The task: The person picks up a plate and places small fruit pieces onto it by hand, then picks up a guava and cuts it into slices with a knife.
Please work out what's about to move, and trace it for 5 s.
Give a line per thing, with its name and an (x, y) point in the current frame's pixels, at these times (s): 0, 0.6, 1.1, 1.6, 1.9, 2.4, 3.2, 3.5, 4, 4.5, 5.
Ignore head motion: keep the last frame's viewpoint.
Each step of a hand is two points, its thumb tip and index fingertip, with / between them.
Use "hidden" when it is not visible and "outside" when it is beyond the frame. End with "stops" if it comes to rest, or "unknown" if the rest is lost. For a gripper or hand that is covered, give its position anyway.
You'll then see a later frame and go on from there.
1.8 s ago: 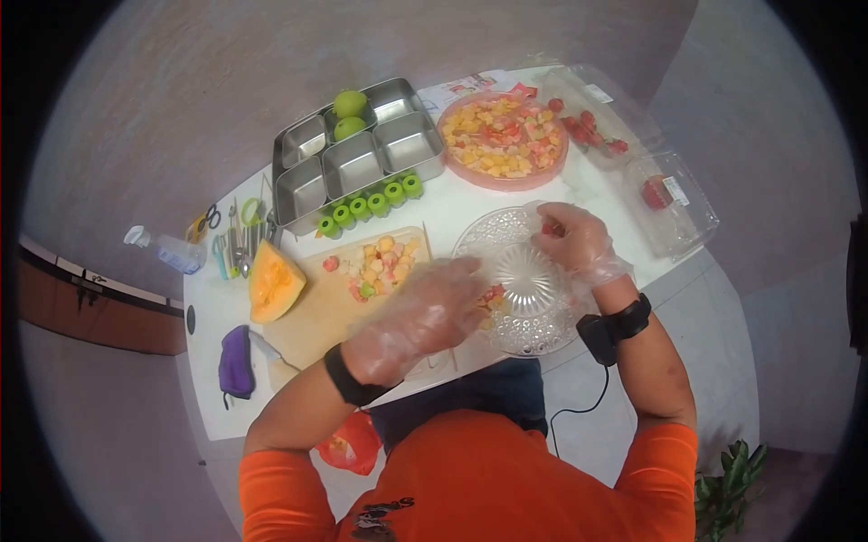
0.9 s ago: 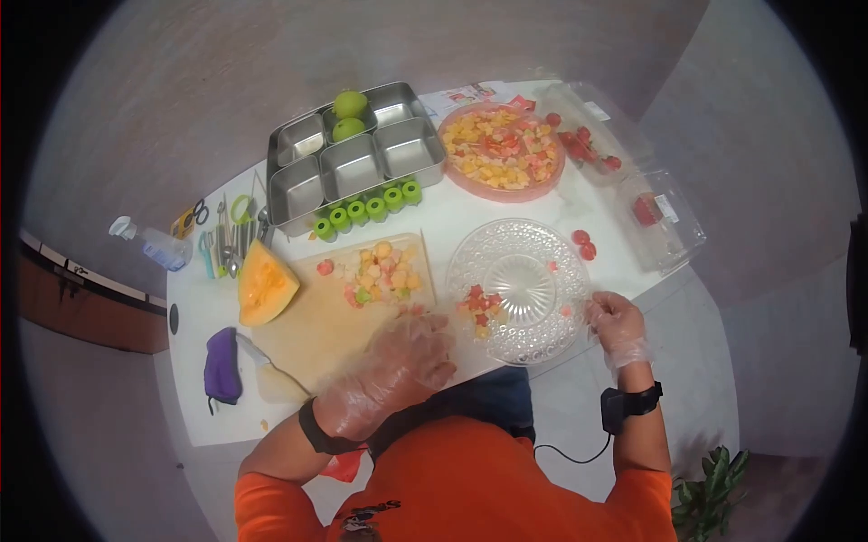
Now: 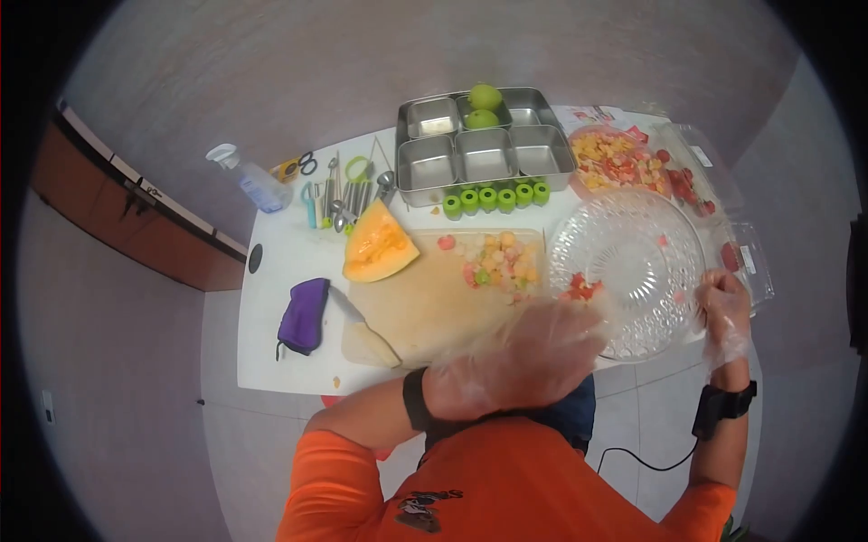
clear patterned glass plate: (627, 274) (534, 224) (540, 207) (558, 207) (599, 216) (618, 287) (607, 289) (602, 282) stops
red cherry tomato slices: (676, 276) (676, 276) (676, 276) (676, 276) (676, 276) (676, 276) (676, 276) (676, 276) (675, 270) (652, 263) (565, 307)
small bunch of shaped fruit pieces: (580, 289) (529, 288) (488, 288) stops
left hand: (586, 364)/(593, 347) (527, 269)/(528, 252) (505, 273)/(506, 257) (523, 296)/(524, 258) (478, 301)/(473, 275) (462, 300)/(463, 295) (509, 343)/(508, 329) (502, 365)/(508, 348) (532, 405)/(535, 389) (569, 348)/(568, 323) (553, 309)/(556, 286)
right hand: (702, 289)/(702, 287) (614, 206)/(618, 205) (619, 192)/(623, 192) (638, 192)/(639, 191) (674, 213)/(675, 212) (679, 310)/(679, 307) (661, 327)/(658, 330) (667, 332)/(665, 332) (674, 282)/(675, 259) (649, 275)/(654, 247) (560, 332)/(570, 281)

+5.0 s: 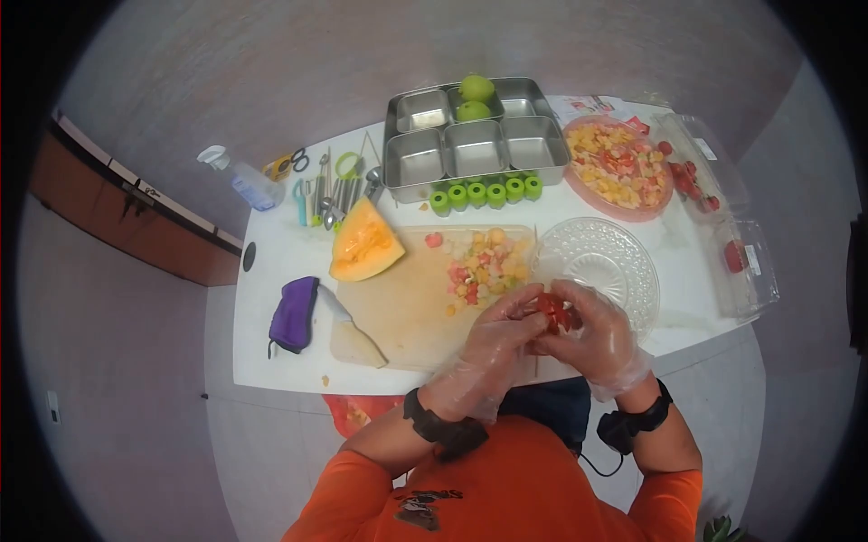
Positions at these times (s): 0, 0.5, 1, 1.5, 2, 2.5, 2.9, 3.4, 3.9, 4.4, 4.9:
red cherry tomato slices: (552, 310) (542, 315) (544, 321) (545, 323) (544, 321) (542, 325) (549, 321) (550, 316) (555, 317) (607, 275) (605, 274)
left hand: (538, 313)/(544, 288) (533, 323)/(537, 298) (536, 326)/(537, 300) (537, 323)/(538, 301) (532, 322)/(532, 299) (541, 331)/(539, 304) (541, 326)/(538, 304) (537, 320)/(535, 298) (544, 322)/(540, 300) (609, 276)/(612, 263) (595, 271)/(595, 253)
right hand: (545, 337)/(556, 284) (552, 321)/(554, 285) (552, 322)/(553, 286) (555, 317)/(558, 284) (558, 313)/(560, 283) (558, 316)/(559, 285) (564, 314)/(567, 282) (580, 307)/(576, 280) (559, 332)/(567, 286) (617, 278)/(617, 252) (610, 264)/(613, 251)

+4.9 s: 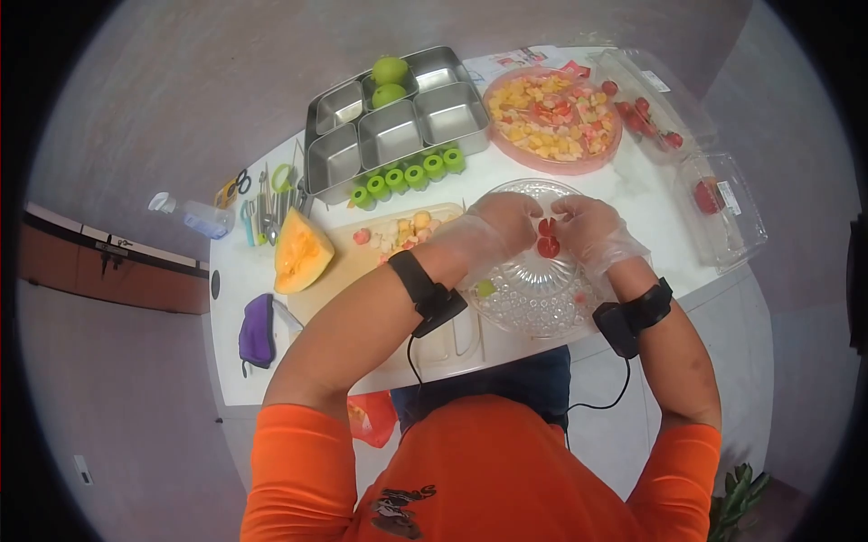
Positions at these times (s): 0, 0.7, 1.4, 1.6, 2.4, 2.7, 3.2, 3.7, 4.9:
red cherry tomato slices: (548, 238) (549, 245) (550, 256) (548, 253) (548, 257) (543, 256) (542, 258) (543, 260) (547, 240)
left hand: (533, 238)/(534, 217) (533, 264)/(537, 225) (540, 240)/(531, 234) (537, 236)/(528, 231) (533, 260)/(533, 244) (533, 242)/(541, 223) (527, 260)/(542, 239) (530, 261)/(537, 247) (536, 257)/(530, 242)
right hand: (551, 227)/(556, 211) (561, 234)/(559, 215) (572, 244)/(571, 225) (567, 260)/(562, 245) (560, 251)/(563, 243) (562, 240)/(560, 228) (555, 262)/(559, 240) (555, 259)/(553, 247) (561, 258)/(562, 243)

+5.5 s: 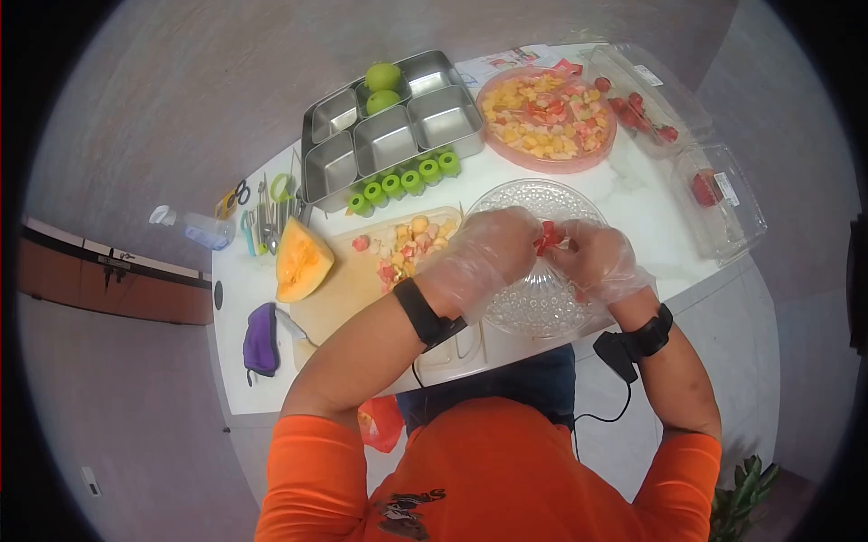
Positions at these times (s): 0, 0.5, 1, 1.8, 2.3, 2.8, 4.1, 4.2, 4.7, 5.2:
left hand: (522, 246)/(523, 239) (529, 250)/(530, 237) (542, 243)/(543, 226) (532, 255)/(527, 235) (522, 248)/(527, 232) (472, 264)/(479, 227) (493, 261)/(489, 233) (494, 262)/(489, 230) (507, 265)/(503, 238) (518, 252)/(513, 249)
right hand: (555, 249)/(556, 233) (557, 252)/(554, 238) (565, 248)/(569, 225) (546, 255)/(551, 238) (556, 257)/(551, 238) (588, 263)/(591, 242) (541, 254)/(539, 225) (540, 258)/(539, 233) (532, 243)/(542, 240) (539, 255)/(542, 236)

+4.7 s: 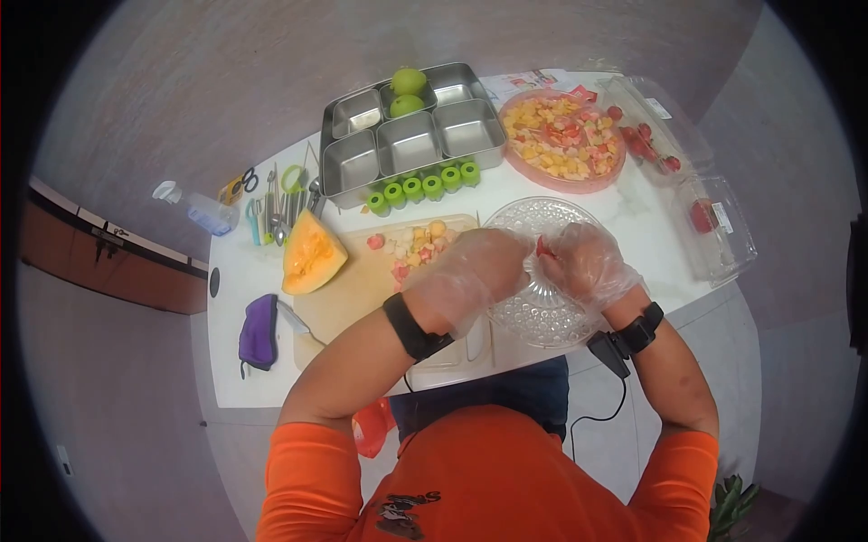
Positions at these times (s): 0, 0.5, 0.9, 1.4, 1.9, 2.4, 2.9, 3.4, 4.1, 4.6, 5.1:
red cherry tomato slices: (545, 249) (550, 253) (552, 266) stops
left hand: (522, 274)/(518, 248) (532, 262)/(526, 260) (535, 277)/(531, 267) (528, 287)/(547, 244) (536, 286)/(539, 253) (546, 284)/(544, 258) (547, 279)/(547, 259) (554, 274)/(552, 250) (547, 279)/(547, 256) stops
right hand: (547, 255)/(555, 253) (554, 266)/(557, 248) (572, 291)/(574, 253) (567, 292)/(573, 253) (573, 287)/(568, 257) (563, 283)/(556, 250) (561, 277)/(557, 241) (558, 279)/(555, 245) (567, 280)/(558, 242) (562, 278)/(556, 247) (559, 276)/(555, 246)

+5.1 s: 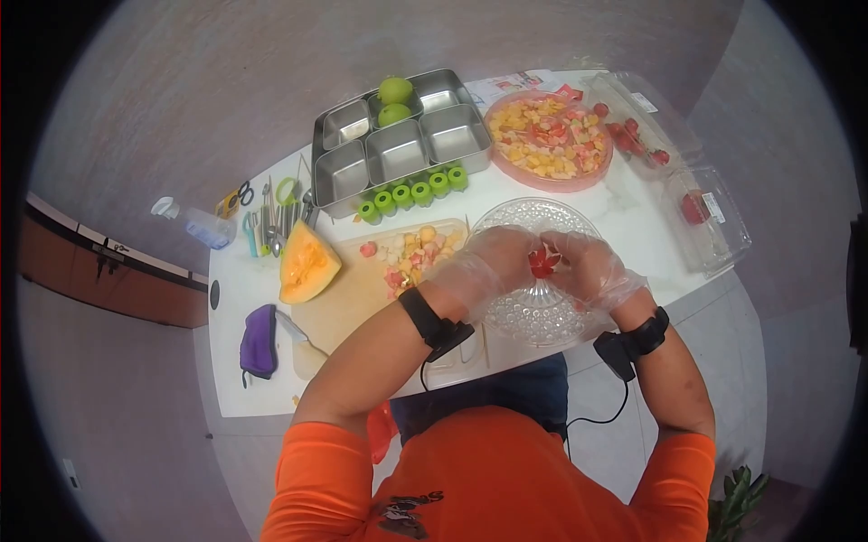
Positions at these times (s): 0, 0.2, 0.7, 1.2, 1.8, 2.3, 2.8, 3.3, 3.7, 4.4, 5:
left hand: (532, 281)/(533, 254) (533, 280)/(535, 247) (518, 292)/(522, 242) (529, 285)/(528, 242) (535, 283)/(541, 242) (539, 278)/(545, 246) (537, 274)/(546, 243) (538, 271)/(549, 243) (542, 277)/(553, 238) (535, 281)/(538, 237) (374, 353)/(355, 323)
right hand: (548, 275)/(543, 246) (551, 275)/(545, 241) (587, 288)/(583, 239) (564, 291)/(564, 245) (559, 276)/(552, 238) (554, 278)/(546, 241) (550, 275)/(545, 237) (551, 272)/(548, 231) (551, 278)/(551, 231) (577, 281)/(576, 229) (531, 262)/(516, 212)

